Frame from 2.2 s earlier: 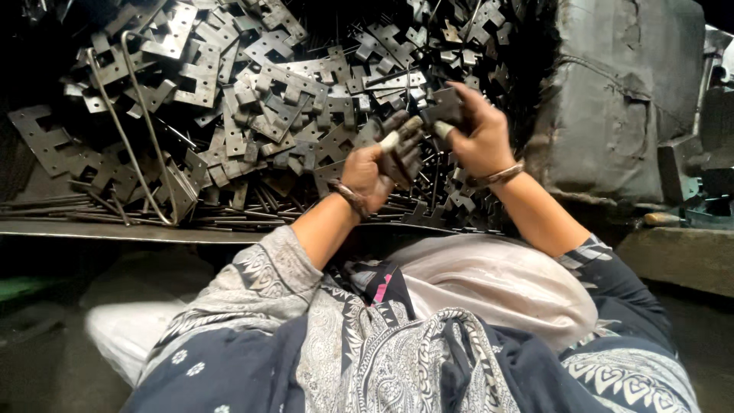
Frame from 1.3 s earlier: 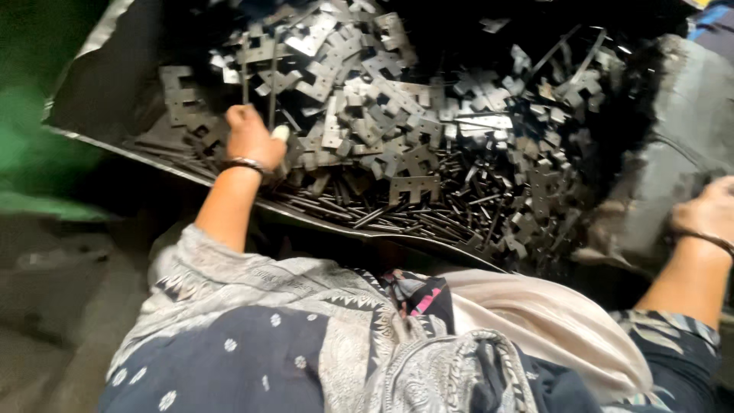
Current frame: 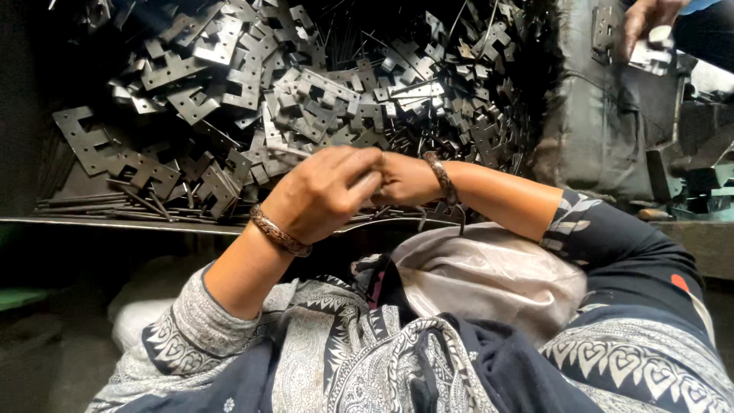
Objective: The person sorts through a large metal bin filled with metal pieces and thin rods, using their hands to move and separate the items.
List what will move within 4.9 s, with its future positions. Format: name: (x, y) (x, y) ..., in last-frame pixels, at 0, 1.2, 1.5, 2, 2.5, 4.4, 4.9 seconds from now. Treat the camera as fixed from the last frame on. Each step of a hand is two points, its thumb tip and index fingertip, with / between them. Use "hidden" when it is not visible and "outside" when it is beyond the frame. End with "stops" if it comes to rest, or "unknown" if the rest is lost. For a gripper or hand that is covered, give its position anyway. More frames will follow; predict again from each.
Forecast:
U-shaped bent metal rod tool: (373, 184) (375, 120) (380, 107) (379, 97) hidden hidden hidden
left hand: (366, 179)/(364, 172) (352, 134)/(343, 119) (376, 109)/(385, 109) (373, 114)/(377, 104) (365, 122)/(368, 95) (418, 105)/(395, 105) (342, 81)/(341, 93)
right hand: (364, 196)/(349, 183) (382, 148)/(387, 118) (378, 146)/(387, 112) (361, 139)/(370, 111) (341, 135)/(350, 93) (363, 148)/(366, 122) (308, 148)/(316, 136)

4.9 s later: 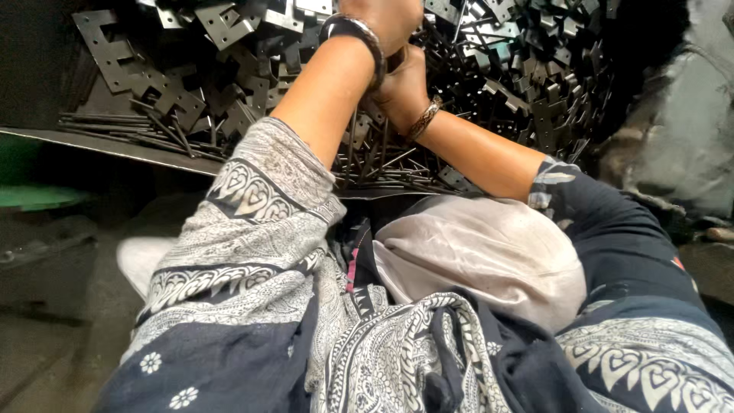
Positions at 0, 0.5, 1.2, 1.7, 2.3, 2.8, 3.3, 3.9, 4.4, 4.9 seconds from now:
U-shaped bent metal rod tool: hidden hidden (529, 156) (496, 164) (444, 46) (410, 0) (341, 104) (398, 86) (426, 26) (432, 61)
left hand: outside/(402, 13) (509, 16)/(486, 7) (550, 260)/(606, 228) (575, 272)/(625, 256) (188, 107)/(174, 55) (160, 100)/(145, 69) (168, 92)/(134, 50) (163, 88)/(134, 46) (167, 98)/(145, 60) (156, 97)/(142, 70)
right hand: (351, 73)/(365, 59) (395, 39)/outside (557, 163)/(559, 101) (544, 139)/(481, 137) (418, 57)/(421, 65) (384, 57)/(414, 60) (348, 148)/(366, 108) (390, 133)/(425, 106) (446, 109)/(462, 15) (461, 121)/(458, 46)

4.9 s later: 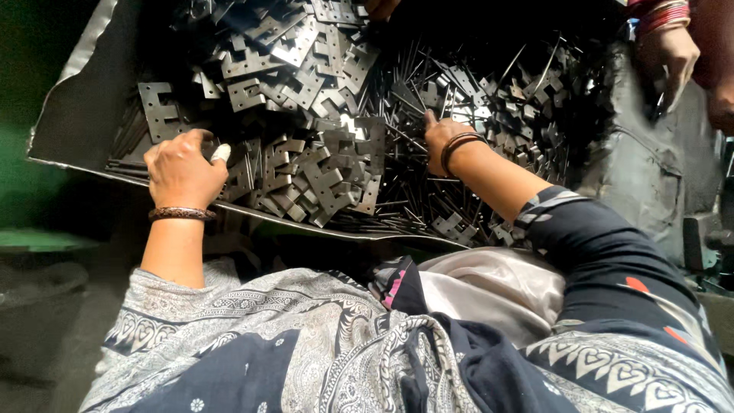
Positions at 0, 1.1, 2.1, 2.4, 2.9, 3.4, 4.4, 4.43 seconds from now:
U-shaped bent metal rod tool: (413, 123) (451, 109) (488, 140) (485, 159) (565, 153) (551, 166) stops
left hand: (218, 156)/(210, 139) (224, 163)/(215, 148) (239, 159)/(227, 138) (244, 160)/(223, 139) (247, 175)/(218, 143) (241, 176)/(218, 143) (256, 182)/(232, 149) (259, 183)/(234, 151)
right hand: (438, 163)/(431, 112) (469, 148)/(472, 107) (501, 178)/(516, 141) (495, 189)/(501, 164) (544, 158)/(554, 171) (541, 181)/(565, 181) (533, 176)/(546, 184) (534, 177)/(546, 185)

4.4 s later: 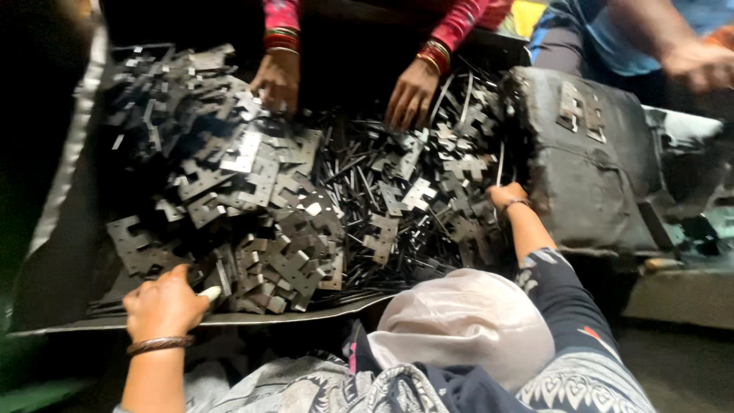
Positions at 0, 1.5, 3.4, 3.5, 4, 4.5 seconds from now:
U-shaped bent metal rod tool: (500, 172) (229, 289) (373, 221) (390, 220) hidden hidden
left hand: (210, 294)/(179, 271) (132, 288)/(92, 244) unknown
right hand: (487, 191)/(502, 193) (295, 292)/(252, 255) (394, 244)/(389, 230) (410, 244)/(404, 226) (431, 274)/(427, 268) (420, 224)/(422, 208)

